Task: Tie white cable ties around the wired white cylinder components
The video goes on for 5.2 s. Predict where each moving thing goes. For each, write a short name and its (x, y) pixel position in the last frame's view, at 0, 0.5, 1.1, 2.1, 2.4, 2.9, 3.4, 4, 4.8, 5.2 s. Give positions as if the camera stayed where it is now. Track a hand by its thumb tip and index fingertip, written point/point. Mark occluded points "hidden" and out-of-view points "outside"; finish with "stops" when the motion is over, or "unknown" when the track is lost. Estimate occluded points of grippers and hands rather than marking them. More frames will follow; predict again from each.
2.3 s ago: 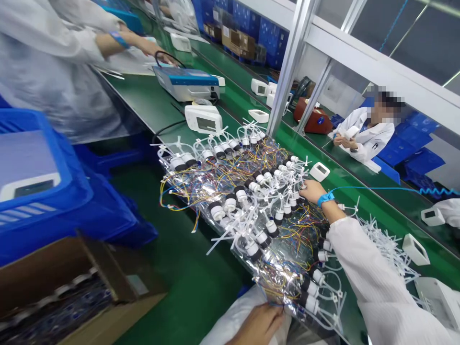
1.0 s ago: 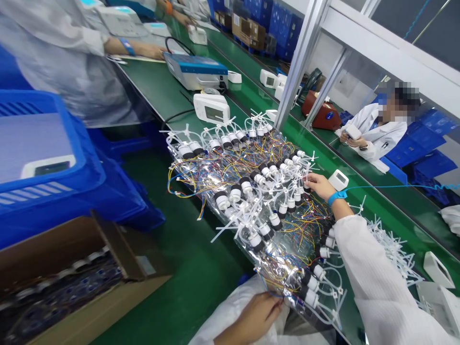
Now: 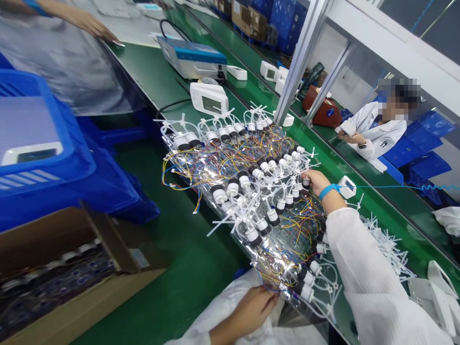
left hand: (274, 298)/(276, 305) (274, 299)/(278, 304) (274, 298)/(278, 303) (273, 300)/(277, 304) (273, 299)/(278, 303) (273, 300)/(278, 302) (273, 302)/(280, 303) (271, 299)/(275, 301) outside (359, 327)/(366, 313)
right hand: (299, 173)/(302, 176) (301, 174)/(303, 172) (301, 171)/(306, 172) (305, 171)/(305, 174) (300, 176)/(301, 178) (303, 183)/(304, 179) (304, 181)/(303, 178) (318, 193)/(314, 187) outside outside

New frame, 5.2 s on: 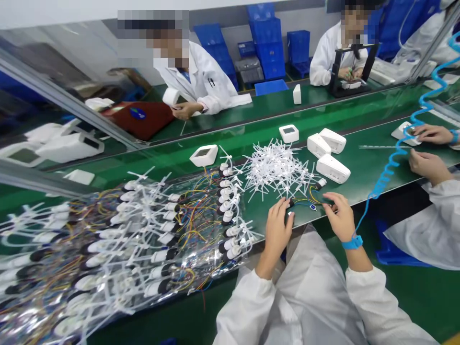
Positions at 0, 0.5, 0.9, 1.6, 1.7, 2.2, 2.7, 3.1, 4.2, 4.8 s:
white and black cylinder component with coloured wires: (321, 183) (321, 183) (321, 183) (314, 184) (312, 185) (305, 191) (306, 192) (311, 190) (307, 192) (302, 194)
left hand: (292, 213)/(291, 200) (292, 212)/(287, 195) (287, 212)/(290, 204) (300, 217)/(299, 206) (300, 217)/(298, 205) (298, 204)/(292, 193) (293, 199)/(295, 193) (288, 199)/(288, 189) (287, 199)/(292, 196) (299, 206)/(293, 188)
right hand: (325, 204)/(321, 197) (325, 196)/(323, 193) (322, 192)/(323, 189) (305, 168)/(302, 165) (302, 166)/(299, 164) (290, 168)/(293, 164) (306, 171)/(310, 165) (314, 179)/(316, 174) (314, 170)/(317, 166) (299, 177)/(299, 173)

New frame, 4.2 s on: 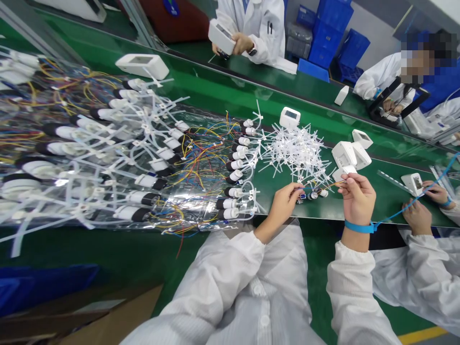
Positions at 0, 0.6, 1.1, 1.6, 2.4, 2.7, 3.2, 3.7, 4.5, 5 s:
white and black cylinder component with coloured wires: (300, 194) (302, 196) (295, 197) (298, 196) (313, 196) (312, 197) (306, 197) (297, 190) (343, 209) (304, 254)
left hand: (300, 190)/(305, 189) (311, 202)/(314, 183) (307, 198)/(305, 192) (292, 186)/(296, 188) (310, 204)/(312, 205) (309, 203)/(312, 197) (312, 202)/(310, 198) (301, 194)/(302, 187) (308, 206)/(308, 194) (309, 265)/(312, 256)
right hand: (347, 178)/(349, 175) (335, 177)/(335, 174) (317, 186)/(319, 180) (339, 176)/(341, 174) (348, 171)/(350, 171) (346, 172)/(348, 171) (341, 176)/(344, 175) (351, 186)/(354, 185) (370, 193)/(373, 193) (324, 234)/(322, 232)

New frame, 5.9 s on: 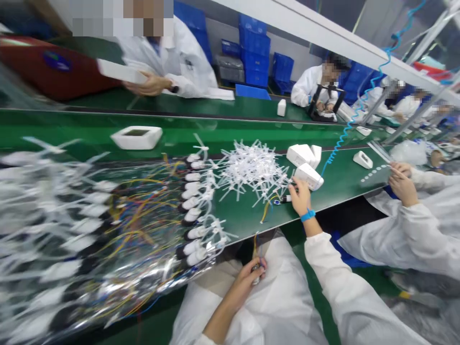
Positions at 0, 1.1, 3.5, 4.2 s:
white and black cylinder component with coloured wires: (257, 271) (256, 267) (257, 256) (253, 211)
left hand: (265, 267)/(264, 268) (263, 271)/(263, 265) (270, 258)/(266, 251) (264, 208)/(262, 205)

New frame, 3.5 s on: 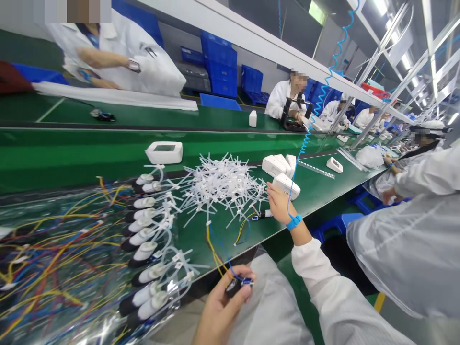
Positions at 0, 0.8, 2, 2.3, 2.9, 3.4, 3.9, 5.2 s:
white and black cylinder component with coloured wires: (236, 285) (228, 232) (230, 226) (228, 225) (230, 225) (225, 225) (223, 229) (234, 223)
white cable tie piece: (267, 187) hidden (257, 212) (257, 211) (258, 214) (257, 216) (253, 223) (254, 213)
left hand: (250, 284)/(246, 276) (241, 227)/(238, 224) (242, 219)/(239, 216) (240, 218)/(238, 216) (241, 219)/(239, 217) (232, 220)/(232, 219) (232, 220)/(226, 224) (235, 220)/(230, 223)

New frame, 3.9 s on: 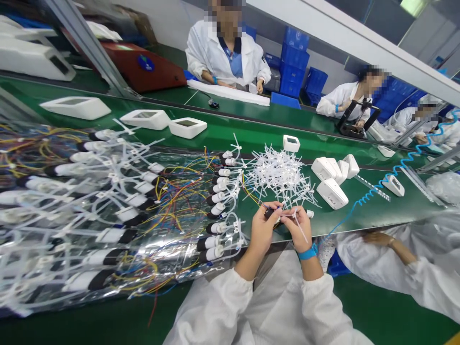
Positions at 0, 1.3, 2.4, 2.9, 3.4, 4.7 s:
white and black cylinder component with coloured wires: (271, 214) (281, 213) stops
white cable tie piece: (295, 218) (298, 209) (299, 212) (302, 208) (300, 210) (299, 211)
left hand: (280, 209)/(274, 210) (283, 210)/(277, 211) (283, 209)/(277, 200) (285, 210)/(282, 204) (284, 209)/(279, 206) (283, 210)/(280, 208)
right hand: (281, 217)/(291, 215) (296, 210)/(306, 200) (291, 213)/(295, 211) (295, 209)/(298, 210) (290, 213)/(295, 212) (288, 213)/(296, 212)

